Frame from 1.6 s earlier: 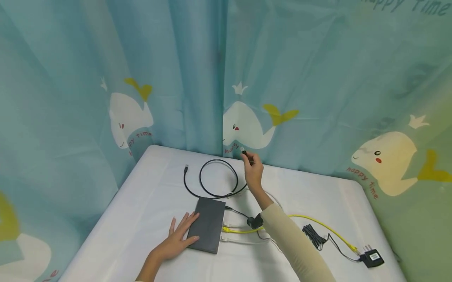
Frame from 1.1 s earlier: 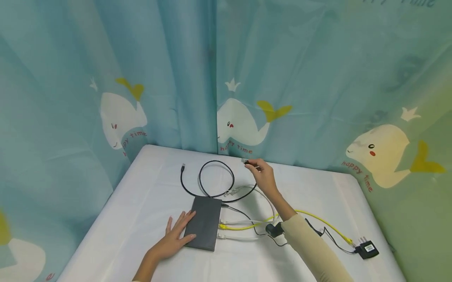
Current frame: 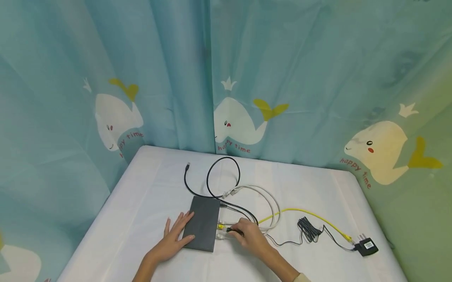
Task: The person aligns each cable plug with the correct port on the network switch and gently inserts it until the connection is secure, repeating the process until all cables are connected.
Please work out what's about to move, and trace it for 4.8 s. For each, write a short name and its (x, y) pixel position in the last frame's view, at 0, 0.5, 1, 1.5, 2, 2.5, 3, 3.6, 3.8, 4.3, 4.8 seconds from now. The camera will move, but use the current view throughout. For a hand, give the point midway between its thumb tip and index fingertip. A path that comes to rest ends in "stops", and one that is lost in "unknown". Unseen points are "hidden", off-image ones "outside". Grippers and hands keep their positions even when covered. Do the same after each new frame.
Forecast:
black Ethernet cable: (226, 157) (228, 160) (228, 161) (227, 162) (228, 165) (228, 166) (229, 166) (228, 167) stops
right hand: (229, 232) (229, 231) (227, 234) (222, 235) (222, 234) (222, 236) (221, 235) (221, 246) (221, 247) (221, 245) (222, 241)

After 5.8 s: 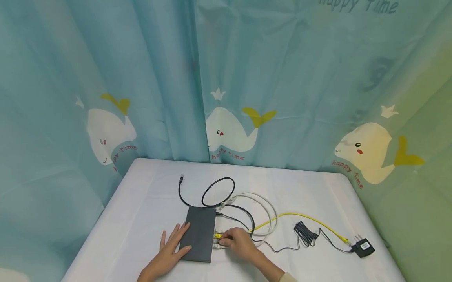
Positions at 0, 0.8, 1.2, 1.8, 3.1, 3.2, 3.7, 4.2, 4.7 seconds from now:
right hand: (219, 243) (220, 243) (219, 243) (218, 244) (218, 244) (218, 244) (218, 244) (219, 244) (223, 230)

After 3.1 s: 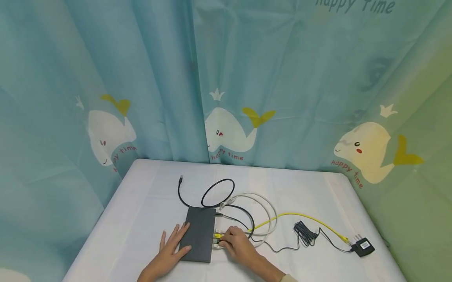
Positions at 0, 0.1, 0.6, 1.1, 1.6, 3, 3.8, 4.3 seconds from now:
right hand: (218, 244) (218, 244) (218, 244) (218, 244) (222, 231) (218, 228) (217, 228) unknown

